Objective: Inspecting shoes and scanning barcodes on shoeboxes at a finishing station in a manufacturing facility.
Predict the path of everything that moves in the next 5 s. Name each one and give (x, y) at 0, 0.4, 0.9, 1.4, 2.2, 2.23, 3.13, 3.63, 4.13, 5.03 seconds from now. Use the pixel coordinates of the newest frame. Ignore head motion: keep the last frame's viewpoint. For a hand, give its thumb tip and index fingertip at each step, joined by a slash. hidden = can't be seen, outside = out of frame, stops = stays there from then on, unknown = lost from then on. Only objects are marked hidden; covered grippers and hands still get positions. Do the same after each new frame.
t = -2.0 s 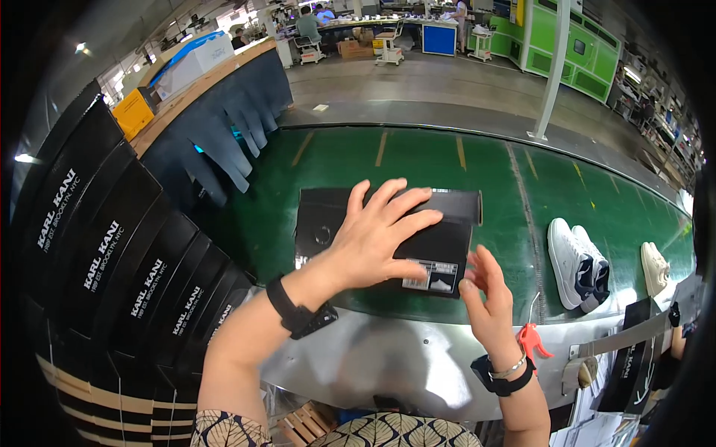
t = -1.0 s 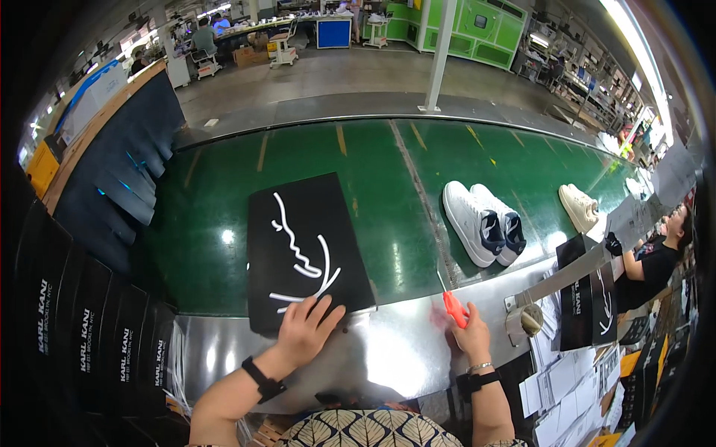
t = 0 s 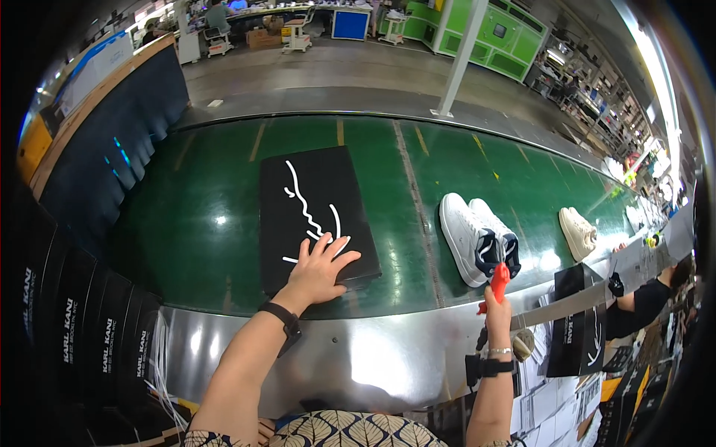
black Karl Kani shoebox: (317, 219) (313, 220) (298, 220) (275, 230) (258, 261) (256, 262) (262, 247) stops
red air blow gun: (499, 283) (436, 329) (418, 341) stops
pair of white and navy sneakers: (479, 238) (479, 238) (469, 236) (461, 243) (271, 209) (266, 211) (257, 200) stops
left hand: (340, 287)/(355, 255) (335, 286)/(351, 256) (333, 285)/(348, 255) (339, 285)/(354, 253) (330, 289)/(335, 280) (328, 289)/(332, 278) (385, 359)/(393, 338) (378, 389)/(388, 366) (379, 398)/(382, 371) (374, 395)/(382, 378)
right hand: (487, 289)/(482, 299) (426, 344)/(442, 330) (489, 275)/(488, 256) (492, 262)/(486, 252) (312, 247)/(298, 230) (312, 250)/(297, 232) (361, 361)/(363, 341) (361, 363)/(359, 341) (373, 359)/(372, 342) (377, 376)/(368, 367)

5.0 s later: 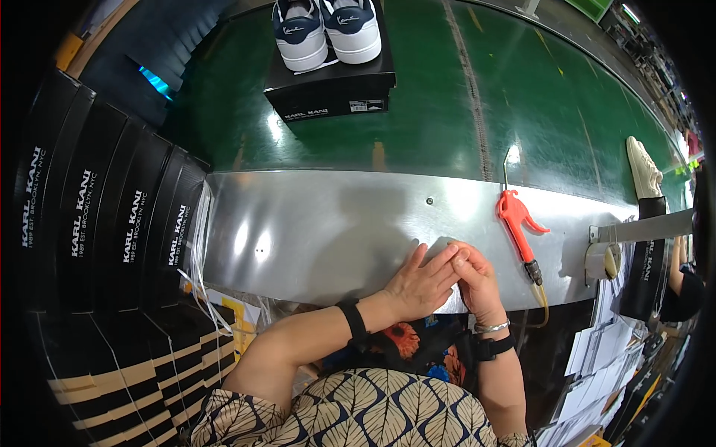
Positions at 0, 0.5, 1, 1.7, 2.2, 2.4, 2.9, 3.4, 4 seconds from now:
left hand: (447, 287)/(462, 263) (449, 289)/(467, 265) (448, 293)/(461, 264) (446, 292)/(458, 256) (447, 283)/(453, 256) (447, 277)/(451, 260) (445, 277)/(445, 266) stops
right hand: (459, 257)/(448, 246) (474, 249)/(455, 247) (459, 258)/(457, 237) (455, 267)/(451, 247) (450, 263)/(445, 248) (446, 264)/(443, 251) (444, 266)/(442, 255) (443, 270)/(448, 265) (444, 273)/(453, 274)

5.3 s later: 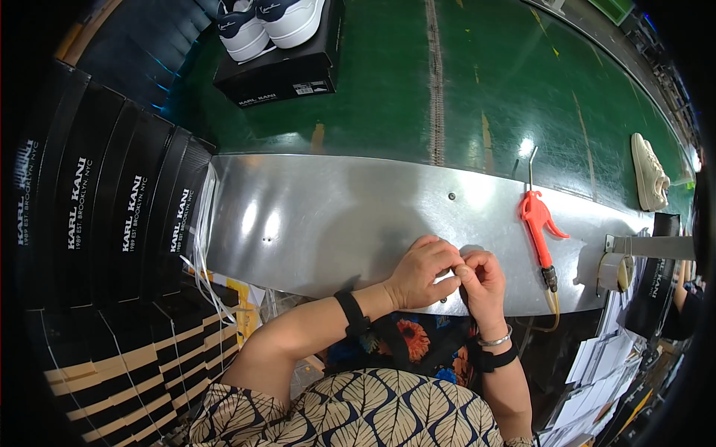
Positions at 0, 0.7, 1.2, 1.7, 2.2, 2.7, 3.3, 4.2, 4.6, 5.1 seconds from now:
black Karl Kani shoebox: (656, 275) (656, 275) (656, 275) (656, 275) (656, 275) (656, 275) (656, 275) (656, 275) (653, 284) (671, 348)
left hand: (459, 279)/(459, 268) (453, 277)/(456, 265) (439, 279)/(440, 264) (427, 275)/(426, 262) (428, 278)/(431, 261) (432, 269)/(435, 261) (248, 113)/(244, 106) (440, 171)/(446, 162) (376, 155)/(378, 148) (436, 180)/(438, 173)
right hand: (457, 268)/(466, 268) (455, 266)/(463, 266) (440, 264)/(444, 263) (428, 261)/(432, 256) (427, 264)/(430, 258) (437, 258)/(440, 254) (453, 256)/(453, 235) (626, 337)/(624, 336) (643, 326)/(640, 327) unknown

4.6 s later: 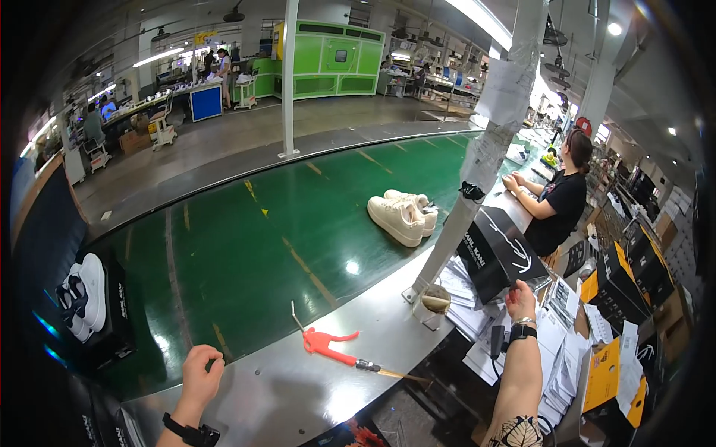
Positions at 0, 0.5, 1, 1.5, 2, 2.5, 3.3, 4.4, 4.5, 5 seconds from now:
black Karl Kani shoebox: (500, 253) (546, 258) (528, 308) (401, 326) (302, 263) (292, 237) (260, 236) (293, 263) (293, 264) (277, 276)
barcode label sticker: (430, 209) (430, 209) (430, 209) (430, 209) (430, 209) (430, 209) (422, 219) (352, 228) (347, 231) (337, 254)
left hand: (219, 362)/(218, 358) (256, 359)/(256, 354) (316, 367)/(316, 350) (344, 411)/(339, 351) (275, 268)/(271, 224) (280, 202)/(286, 189) (240, 213)/(241, 196) (321, 266)/(305, 240) (328, 266)/(309, 241) (326, 270)/(318, 267)
right hand: (518, 280)/(518, 283) (574, 276)/(579, 280) (566, 416)/(577, 387) (422, 439)/(428, 418) (240, 316)/(240, 305) (399, 235)/(400, 231) (422, 219)/(418, 221) (380, 245)/(373, 217) (375, 250)/(370, 221) (355, 271)/(363, 238)

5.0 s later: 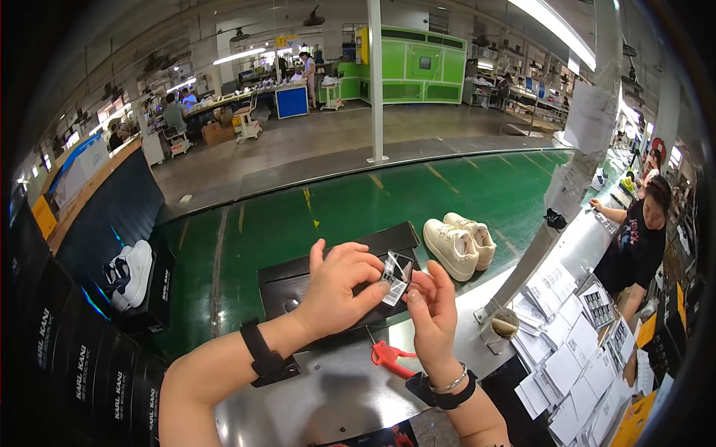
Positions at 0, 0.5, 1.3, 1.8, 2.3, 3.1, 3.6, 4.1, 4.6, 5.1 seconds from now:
black Karl Kani shoebox: (336, 285) (324, 278) (313, 278) (305, 278) (299, 277) (273, 252) (269, 269) (284, 281) (293, 272) (294, 271)
red air blow gun: (388, 358) (388, 358) (388, 358) (388, 358) (388, 358) hidden hidden (381, 351) (391, 359) (443, 280)
barcode label sticker: (395, 278) (367, 289) (369, 281) (361, 283) hidden hidden hidden (324, 320) (315, 327) (315, 326)
left hand: (383, 291)/(376, 286) (361, 306)/(348, 298) (357, 285)/(344, 280) (348, 289)/(331, 287) (345, 282)/(340, 273) (324, 236)/(311, 225) (329, 243)/(311, 238) (308, 302)/(301, 278) (294, 325)/(287, 298) (298, 320)/(291, 296)
right hand: (413, 296)/(428, 261) (386, 293)/(389, 269) (390, 268)/(399, 249) (377, 269)/(386, 245) (386, 266)/(392, 238) (334, 293)/(338, 247) (323, 327)/(326, 279) (349, 368)/(355, 342) (394, 379)/(405, 354) (442, 286)/(446, 288)

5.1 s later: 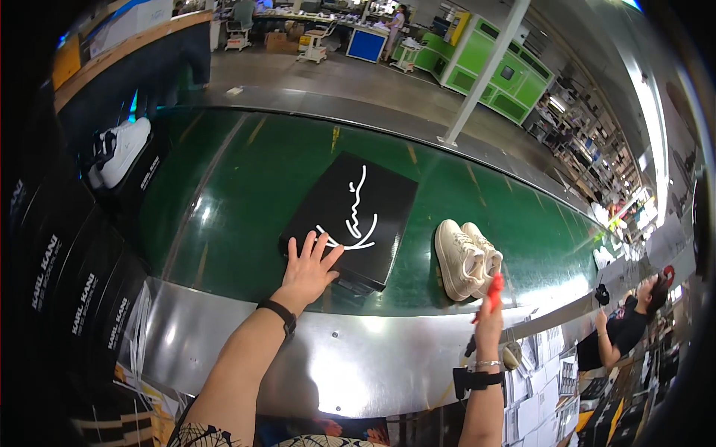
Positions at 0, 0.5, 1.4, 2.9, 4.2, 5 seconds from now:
black Karl Kani shoebox: (352, 221) (353, 218) (360, 214) (319, 219) stops
red air blow gun: (493, 294) (491, 329) hidden (478, 337) stops
pair of cream sneakers: (467, 259) (467, 259) (467, 260) (328, 191) stops
barcode label sticker: (351, 287) hidden hidden (339, 259) stops
left hand: (336, 275)/(340, 247) (319, 275)/(321, 245) (307, 277)/(312, 246) (331, 349)/(331, 323) (448, 289)/(452, 279) outside
right hand: (486, 298)/(485, 300) (479, 331)/(488, 328) (459, 285)/(454, 275) (354, 332)/(358, 310) (352, 334)/(356, 320) (364, 333)/(367, 320)

